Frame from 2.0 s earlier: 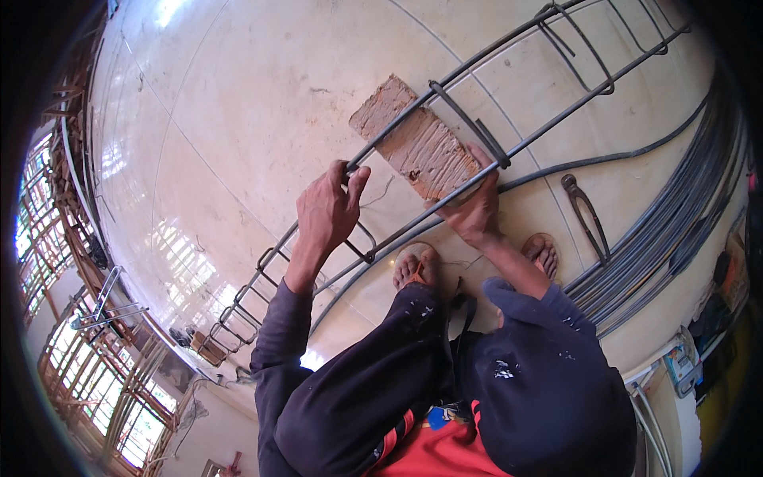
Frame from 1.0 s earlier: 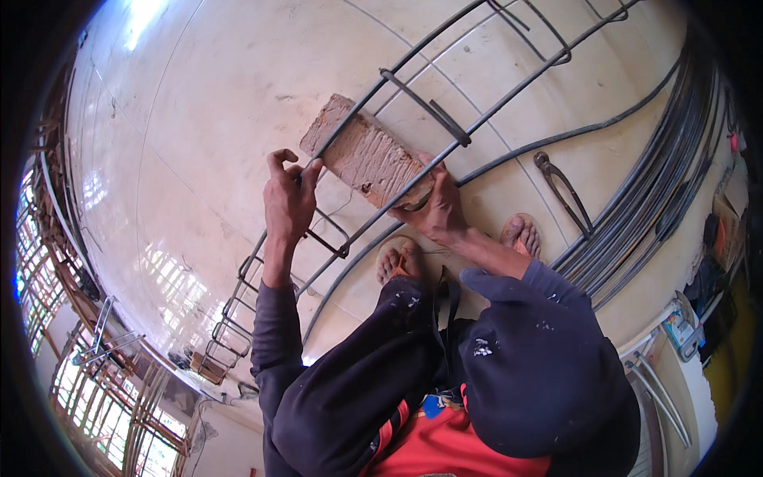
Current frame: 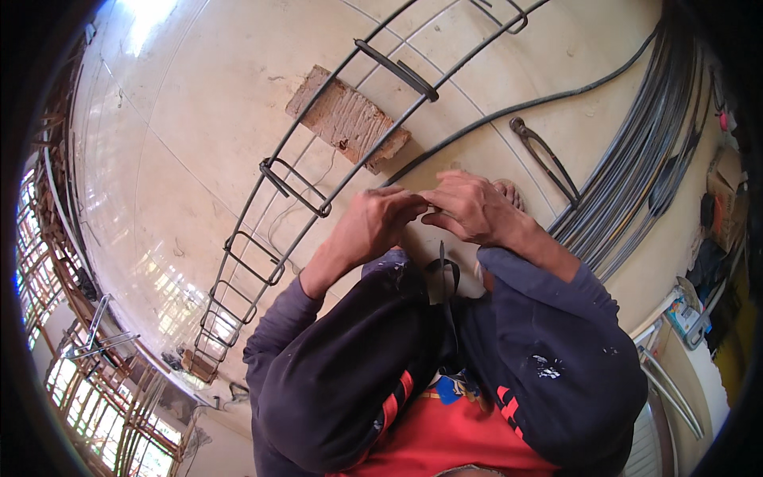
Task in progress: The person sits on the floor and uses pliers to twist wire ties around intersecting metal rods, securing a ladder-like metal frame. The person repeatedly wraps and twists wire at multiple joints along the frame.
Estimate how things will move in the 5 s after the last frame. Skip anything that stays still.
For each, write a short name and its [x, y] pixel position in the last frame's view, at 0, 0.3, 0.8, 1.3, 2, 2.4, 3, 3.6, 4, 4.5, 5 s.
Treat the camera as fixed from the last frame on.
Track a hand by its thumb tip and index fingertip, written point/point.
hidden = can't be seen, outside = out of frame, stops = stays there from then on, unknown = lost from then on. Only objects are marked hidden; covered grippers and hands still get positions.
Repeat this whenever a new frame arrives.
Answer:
thin tie wire: [424, 207] [435, 177] [447, 170] [451, 155] [446, 154] [441, 150] [463, 159] [464, 110] [429, 91] stops
left hand: [413, 212]/[419, 204] [419, 175]/[418, 175] [442, 150]/[439, 145] [432, 128]/[444, 132] [422, 122]/[432, 123] [428, 119]/[439, 121] [444, 129]/[458, 133] [409, 123]/[397, 107] [418, 109]/[409, 107] stops
right hand: [431, 214]/[425, 194] [453, 186]/[448, 180] [470, 188]/[457, 179] [454, 161]/[446, 178] [452, 161]/[440, 182] [455, 163]/[448, 166] [484, 172]/[476, 169] [456, 121]/[452, 101] [434, 108]/[423, 93] stops

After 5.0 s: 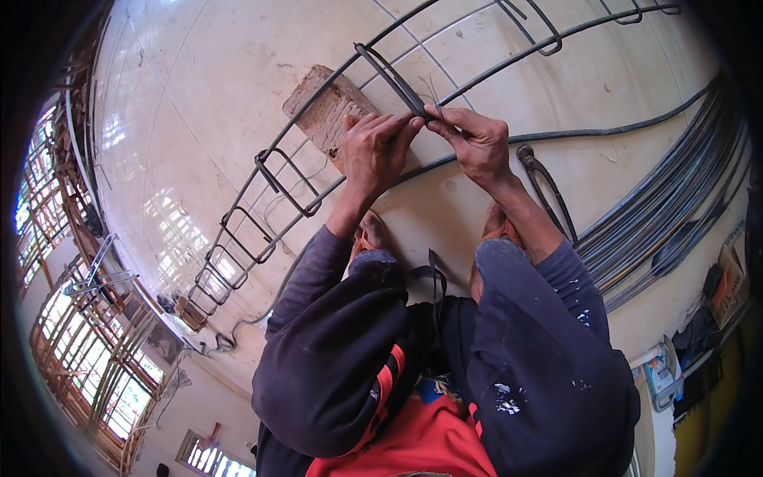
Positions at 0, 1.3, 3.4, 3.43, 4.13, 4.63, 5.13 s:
thin tie wire: [433, 104] [436, 141] [433, 128] [433, 128] [432, 116] [425, 104] [426, 111]
left hand: [420, 124]/[413, 120] [425, 121]/[401, 126] [428, 117]/[413, 114] [428, 117]/[413, 113] [429, 118]/[415, 113] [435, 122]/[416, 119] [435, 122]/[416, 120]
right hand: [434, 127]/[427, 106] [460, 157]/[462, 151] [450, 144]/[450, 139] [450, 145]/[450, 139] [445, 117]/[454, 117] [430, 81]/[434, 74] [449, 112]/[426, 95]

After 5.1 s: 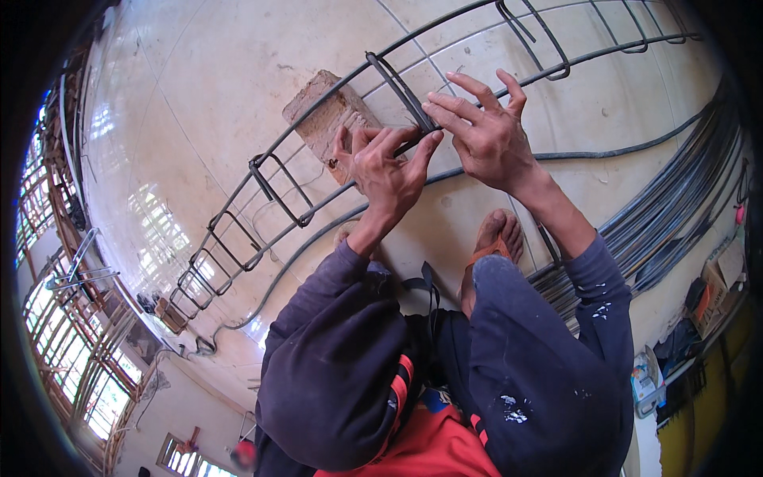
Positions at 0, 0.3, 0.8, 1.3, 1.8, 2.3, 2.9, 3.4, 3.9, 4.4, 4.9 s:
thin tie wire: [430, 126] [433, 132] [441, 130] [444, 131] [445, 137] [448, 134] [454, 130] [437, 128] [436, 136] [441, 141] [446, 147]
left hand: [438, 138]/[418, 134] [439, 139]/[419, 135] [437, 137]/[418, 133] [439, 133]/[422, 132] [440, 134]/[421, 124] [437, 135]/[427, 123] [440, 146]/[439, 127] [430, 143]/[434, 131] [420, 135]/[423, 128] [444, 158]/[454, 132] [414, 162]/[440, 164]
right hand: [453, 130]/[433, 111] [459, 135]/[447, 111] [457, 138]/[450, 126] [456, 147]/[450, 133] [456, 148]/[452, 151] [455, 149]/[450, 155] [464, 143]/[460, 123] [445, 139]/[447, 130] [454, 148]/[454, 149] [425, 148]/[434, 151] [464, 140]/[446, 151]

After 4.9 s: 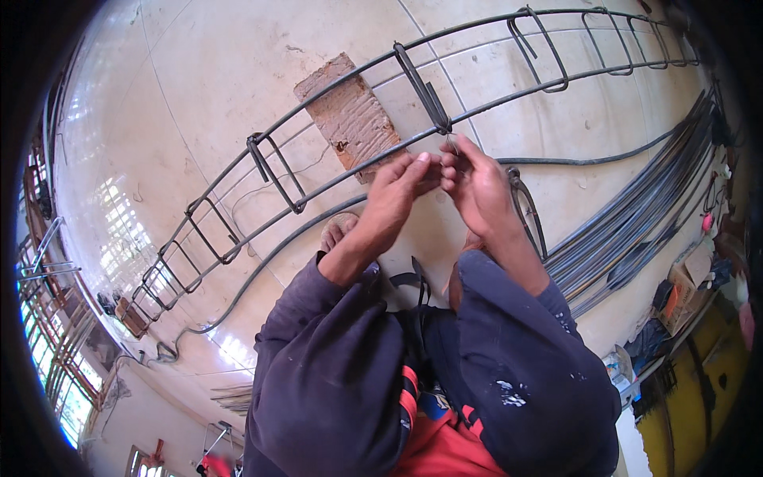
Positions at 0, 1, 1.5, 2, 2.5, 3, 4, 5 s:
thin tie wire: [447, 143] [459, 134] [462, 134] [476, 138] [470, 141] [454, 144] [446, 130] [446, 130]
long steel pincer pliers: [527, 209] [539, 197] [505, 168] [506, 183] [500, 176] [483, 176] [474, 172] [475, 180]
left hand: [422, 152]/[442, 158] [461, 137]/[470, 146] [460, 140]/[471, 149] [473, 147]/[481, 150] [474, 153]/[477, 156] [453, 162]/[449, 153] [386, 200]/[392, 223] [429, 137]/[456, 130]
right hand: [467, 137]/[449, 147] [532, 226]/[524, 213] [531, 211]/[524, 183] [534, 219]/[523, 185] [520, 217]/[520, 189] [502, 211]/[496, 194] [489, 209]/[480, 202] [493, 223]/[475, 225]

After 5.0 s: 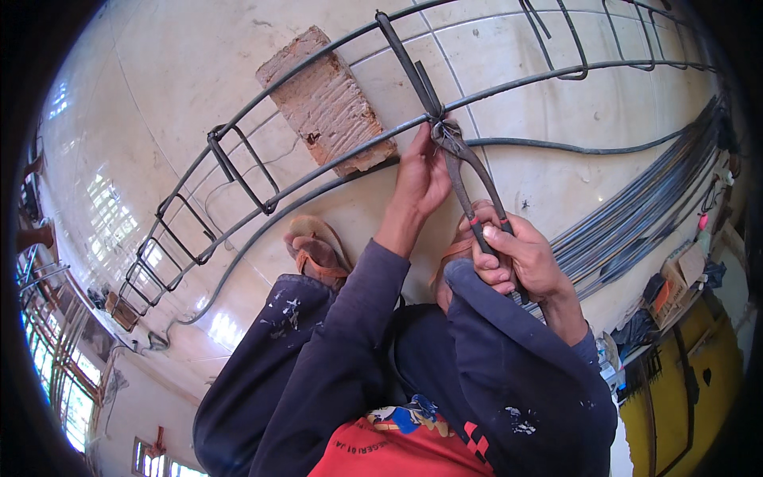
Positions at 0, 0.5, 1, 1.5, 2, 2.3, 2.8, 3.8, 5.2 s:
long steel pincer pliers: [471, 179] [482, 189] [485, 184] [478, 171] [474, 162] [474, 167] [480, 188] [523, 148] [512, 161]
left hand: [419, 121]/[450, 113] [496, 136]/[487, 155] [500, 135]/[486, 147] [426, 151]/[450, 115] [405, 120]/[420, 107] [407, 118]/[423, 104] [408, 116]/[427, 103] [432, 113]/[437, 94] [439, 115]/[441, 102]
right hand: [488, 228]/[467, 227] [494, 223]/[485, 221] [489, 223]/[504, 183] [495, 221]/[503, 186] [489, 198]/[495, 166] [487, 214]/[490, 189] [497, 224]/[476, 217] [568, 193]/[554, 132] [543, 212]/[522, 150]

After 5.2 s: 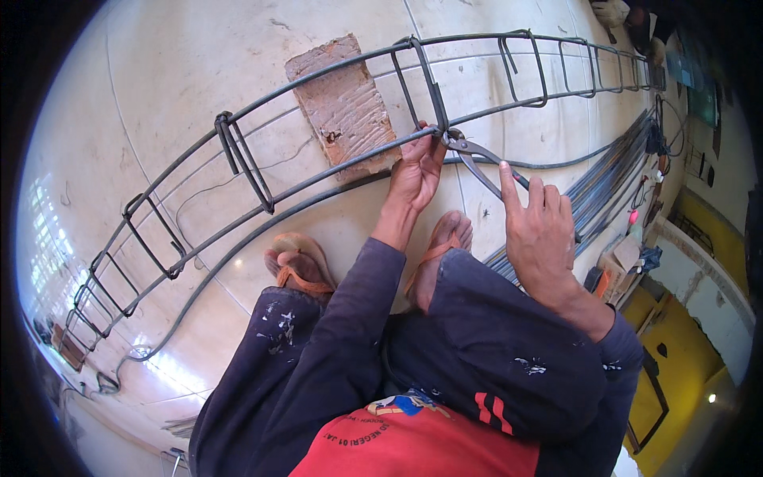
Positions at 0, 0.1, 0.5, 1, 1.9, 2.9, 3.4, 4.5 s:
long steel pincer pliers: [495, 172] [490, 173] [475, 167] [460, 168] [457, 179] [476, 191] [482, 193] [476, 201]
left hand: [424, 134]/[424, 123] [422, 134]/[421, 123] [419, 134]/[418, 120] [409, 130]/[418, 124] [400, 125]/[411, 119] [489, 168]/[475, 170] [500, 156]/[477, 167] [483, 152]/[463, 180]
right hand: [519, 211]/[506, 162] [508, 211]/[500, 163] [502, 200]/[486, 159] [486, 205]/[474, 158] [461, 202]/[446, 174] [473, 203]/[475, 221] [492, 236]/[514, 199] [501, 213]/[480, 239]

